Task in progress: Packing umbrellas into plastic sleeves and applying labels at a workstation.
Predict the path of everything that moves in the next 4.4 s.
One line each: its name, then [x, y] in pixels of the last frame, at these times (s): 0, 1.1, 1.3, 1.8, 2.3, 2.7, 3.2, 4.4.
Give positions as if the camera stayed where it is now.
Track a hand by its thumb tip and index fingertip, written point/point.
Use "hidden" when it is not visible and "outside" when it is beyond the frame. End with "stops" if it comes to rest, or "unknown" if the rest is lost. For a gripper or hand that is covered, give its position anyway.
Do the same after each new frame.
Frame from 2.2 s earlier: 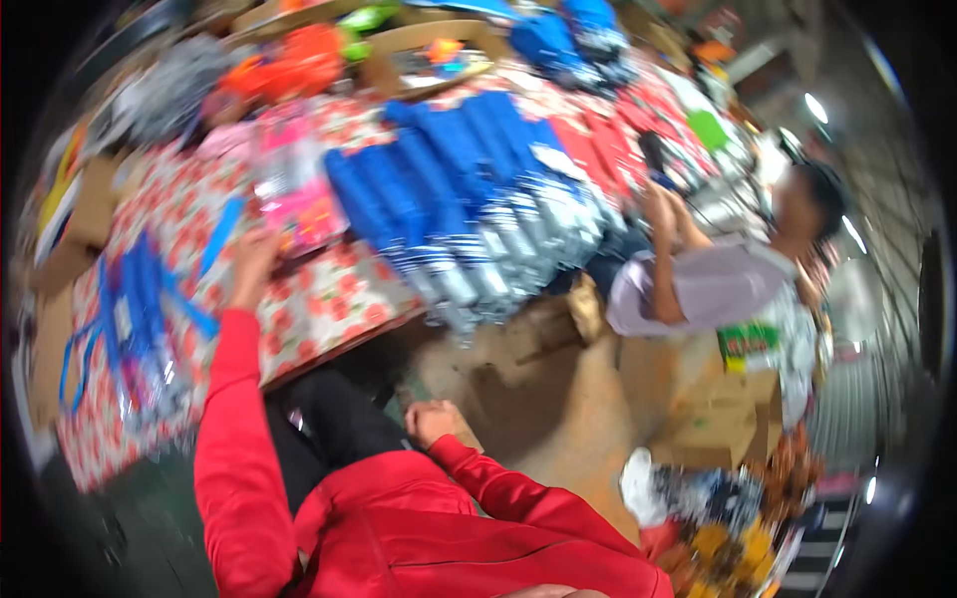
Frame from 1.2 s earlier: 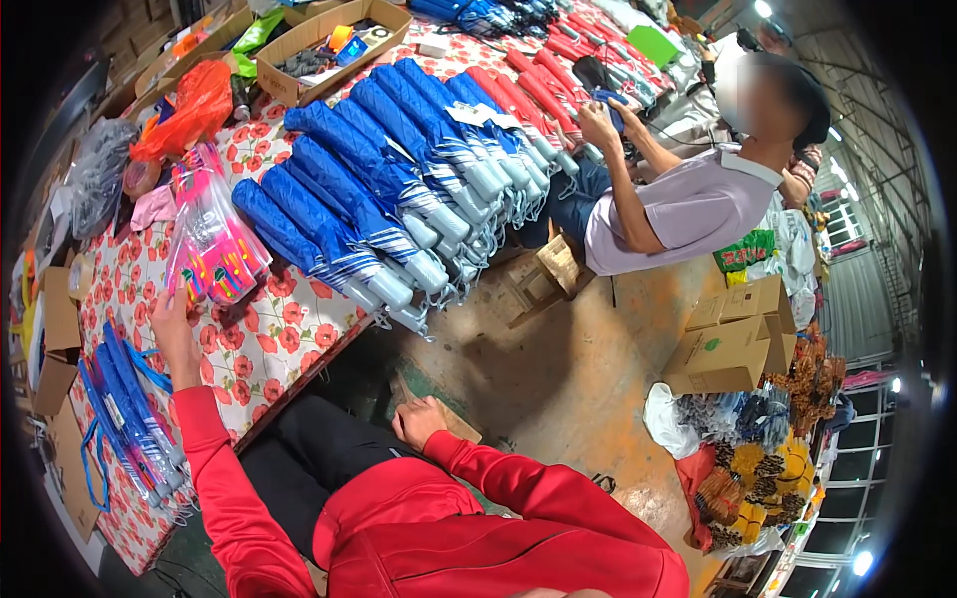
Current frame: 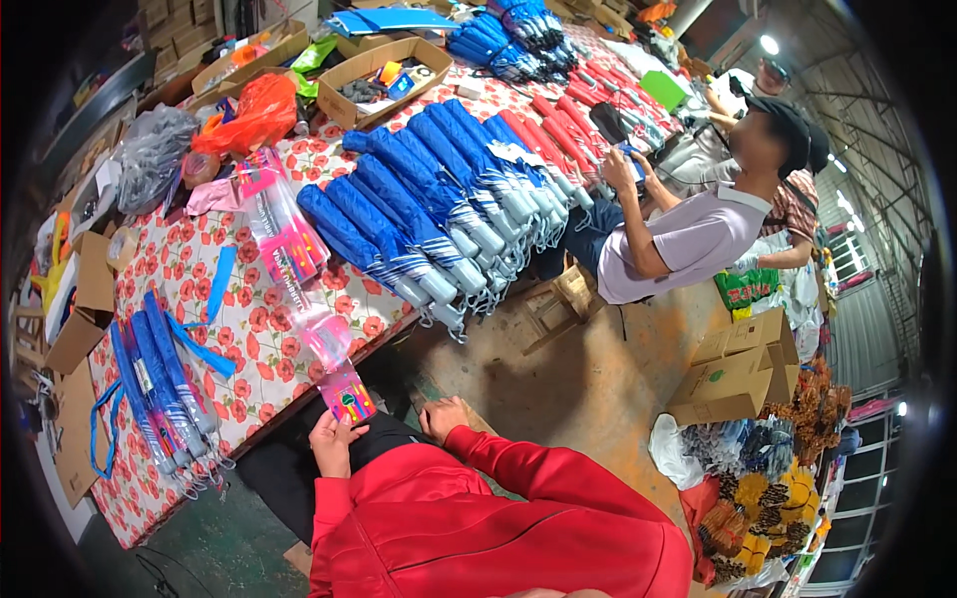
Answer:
pink and clear plastic sleeve: [335, 374] [379, 285] [378, 305] [369, 342] [314, 482] [356, 500] [339, 472] [408, 431]
wooden stool: [461, 419] [449, 393] [450, 398] [464, 422] [471, 438] [469, 426] [469, 435] [426, 442]
left hand: [346, 416]/[347, 408] [370, 313]/[379, 317] [370, 332]/[378, 339] [383, 372]/[393, 375] [304, 493]/[323, 485] [340, 506]/[357, 497] [326, 473]/[340, 467] [406, 433]/[411, 430]
right hand: [422, 412]/[427, 412] [424, 397]/[428, 395] [425, 397]/[426, 394] [427, 407]/[428, 403] [435, 415]/[438, 406] [431, 409]/[437, 400] [426, 417]/[434, 406] [432, 448]/[418, 440]

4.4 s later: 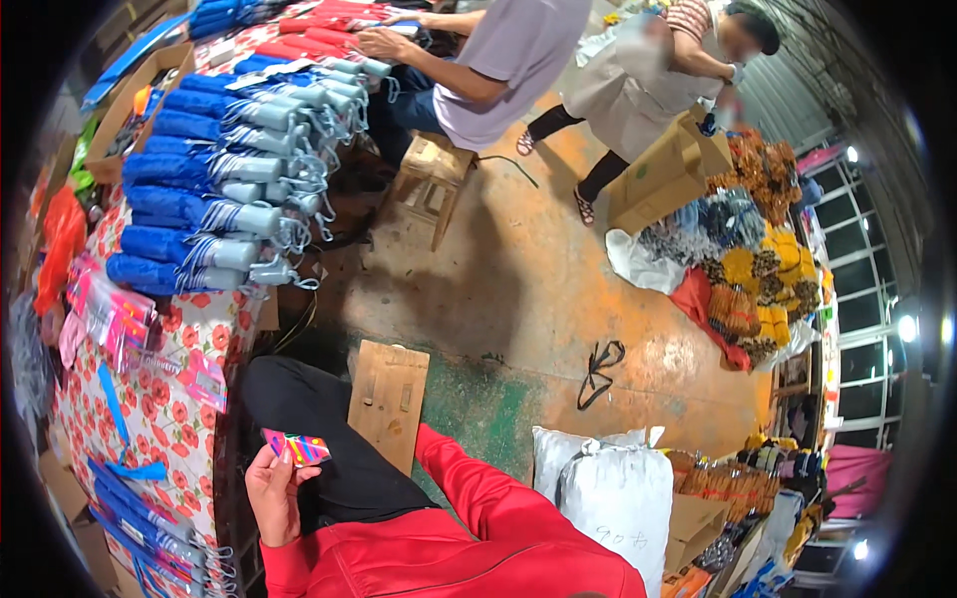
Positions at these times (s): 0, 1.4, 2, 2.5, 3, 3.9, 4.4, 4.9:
pink and clear plastic sleeve: [296, 447] [283, 432] [293, 429] [274, 430] [302, 388] [317, 377] [307, 376] [309, 376]
wooden stool: [387, 404] [378, 399] [370, 399] [352, 400] [353, 402] [359, 410] [343, 416] [363, 411]
left hand: [289, 454]/[296, 445] [276, 438]/[279, 432] [287, 430]/[290, 430] [266, 434]/[268, 431] [294, 389]/[297, 383] [307, 378]/[311, 374] stops
right hand: [396, 405]/[379, 407] [368, 402]/[365, 394] [379, 390]/[365, 387] [362, 406]/[341, 411] [367, 405]/[352, 409] [373, 394]/[357, 399] [361, 402]/[348, 407] [378, 412]/[361, 418]

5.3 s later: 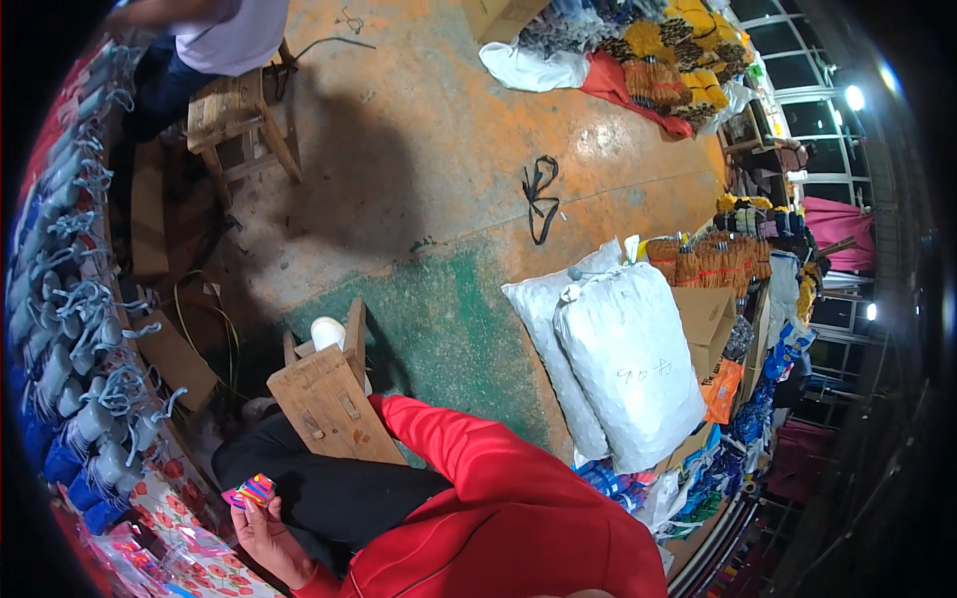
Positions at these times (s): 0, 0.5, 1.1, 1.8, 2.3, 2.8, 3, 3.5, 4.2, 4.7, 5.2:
pink and clear plastic sleeve: [251, 492] [277, 536] [317, 581] outside outside outside outside outside hidden hidden hidden
wooden stool: [332, 405] [321, 400] [334, 399] [352, 410] [348, 496] stops
folded blue umbrella: hidden hidden hidden [84, 440] [84, 440] [69, 432] [68, 447] [159, 518] outside outside outside
left hand: [247, 505]/[247, 491] [274, 552]/[269, 536] [316, 597]/[305, 580] outside outside outside outside outside unknown
right hand: [355, 393]/[342, 407] [353, 377]/[352, 390] [369, 380]/[364, 395] [393, 400]/[390, 386] [163, 526]/[135, 525] [100, 460]/[80, 438] [114, 501]/[101, 474] outside outside outside outside

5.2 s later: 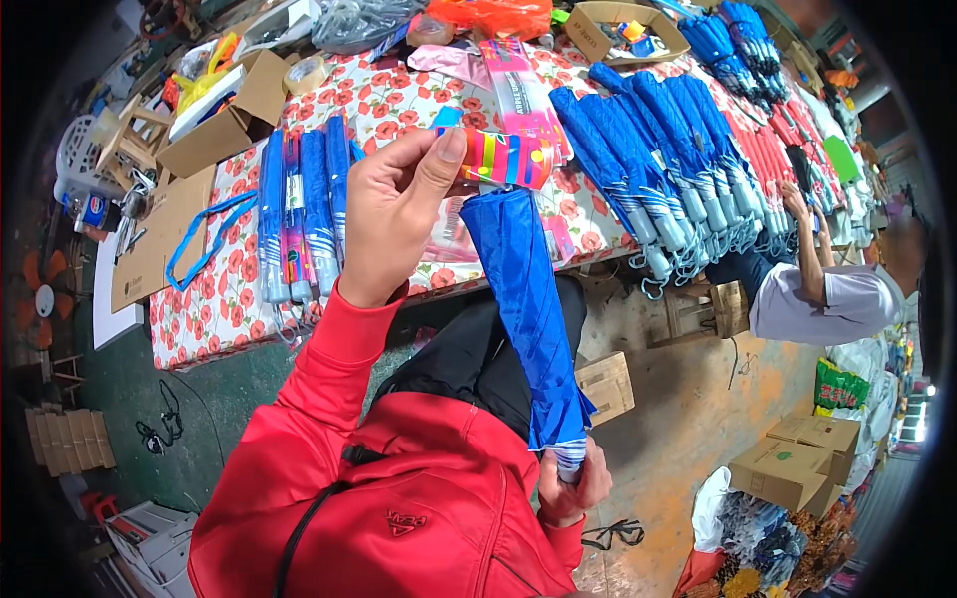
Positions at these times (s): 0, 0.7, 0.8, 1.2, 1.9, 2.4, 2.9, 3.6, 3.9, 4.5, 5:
pink and clear plastic sleeve: [501, 160] [509, 174] [509, 180] [494, 192] [504, 178] [550, 179] [506, 178] [574, 235] [566, 250] [552, 258] [498, 270]
folded blue umbrella: [531, 321] [533, 327] [531, 327] [524, 334] [501, 327] [498, 317] [506, 322] [536, 351] [529, 355] [511, 355] [495, 363]
left hand: [461, 143]/[475, 151] [478, 152]/[480, 165] [481, 166]/[479, 176] [485, 214]/[478, 199] [502, 199]/[501, 171] [481, 191]/[503, 158] [487, 212]/[504, 182] [555, 245]/[546, 238] [545, 249]/[537, 245] [518, 254]/[517, 252] [475, 272]/[480, 270]
right hand: [549, 455]/[575, 435] [546, 455]/[572, 433] [545, 454]/[570, 433] [535, 456]/[560, 437] [515, 442]/[538, 424] [507, 445]/[509, 426] [506, 458]/[504, 443] [535, 473]/[503, 477] [540, 469]/[512, 487] [537, 466]/[512, 478] [523, 456]/[527, 441]

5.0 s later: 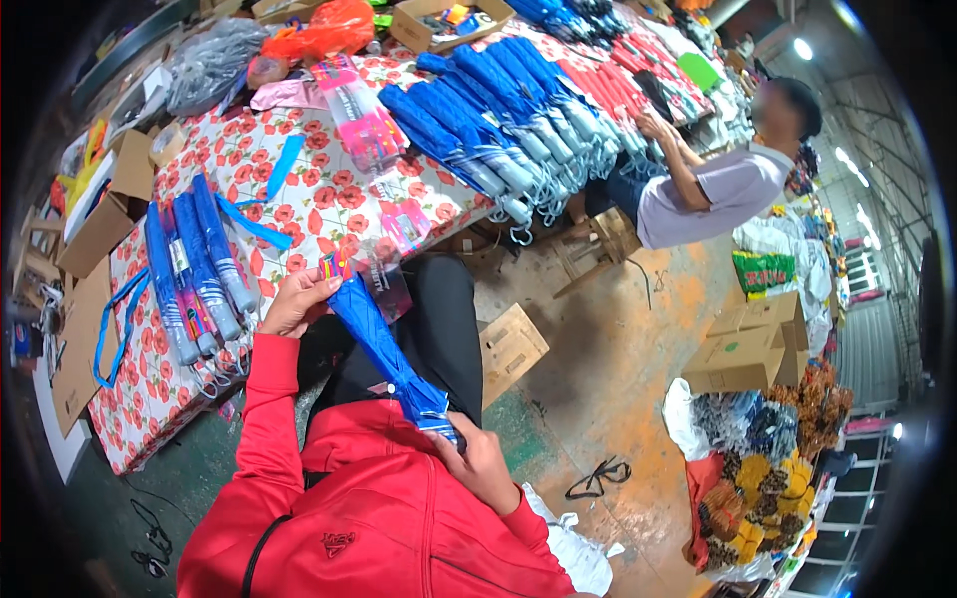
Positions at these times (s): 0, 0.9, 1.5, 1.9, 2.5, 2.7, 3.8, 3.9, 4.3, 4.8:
pink and clear plastic sleeve: [359, 272] [400, 234] [394, 245] [382, 251] [426, 305] [425, 313] [392, 254] [381, 239] [362, 198] [369, 207]
folded blue umbrella: [389, 359] [408, 346] [394, 358] [396, 355] [512, 276] [533, 279] [493, 311] [500, 308] [478, 337] [446, 338]
left hand: [338, 281]/[344, 278] [359, 259]/[365, 259] [353, 268]/[364, 259] [344, 261]/[353, 254] [428, 327]/[431, 317] [423, 340]/[426, 334] [380, 261]/[391, 253] [365, 245]/[375, 238] [343, 197]/[357, 199] [341, 202]/[353, 214]
right hand: [440, 431]/[441, 417] [452, 407]/[439, 434] [437, 430]/[437, 442] [448, 430]/[444, 433] [441, 351]/[444, 350] [449, 348]/[452, 348] [456, 403]/[466, 394] [458, 414]/[470, 400] [490, 449]/[497, 434] [477, 445]/[484, 423]

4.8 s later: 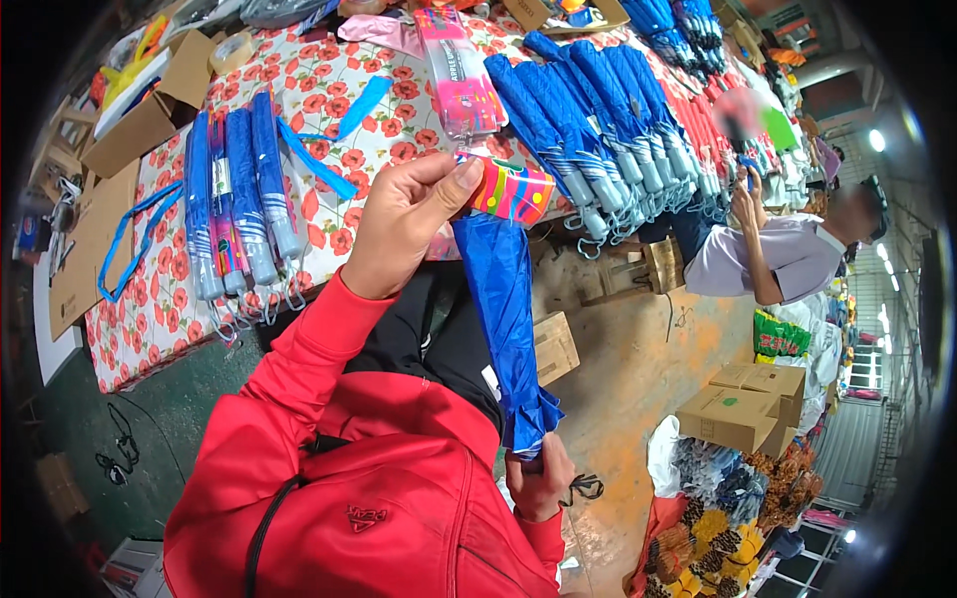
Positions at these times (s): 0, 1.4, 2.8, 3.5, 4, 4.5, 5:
pink and clear plastic sleeve: [505, 191] [492, 200] [495, 144] [512, 163] [400, 75] [442, 108] [478, 142]
folded blue umbrella: [511, 336] [471, 322] [475, 285] [507, 258] [458, 271] [446, 280] [463, 312]
left hand: [476, 175]/[481, 191] [455, 202]/[473, 165] [459, 175]/[502, 168] [509, 289]/[525, 259] [439, 185]/[447, 171] [465, 219]/[475, 201] [486, 265]/[497, 255]
right hand: [513, 450]/[528, 432] [493, 447]/[474, 434] [485, 400]/[481, 385] [508, 386]/[487, 375] [491, 402]/[509, 380] [471, 396]/[473, 377] [508, 330]/[468, 323]

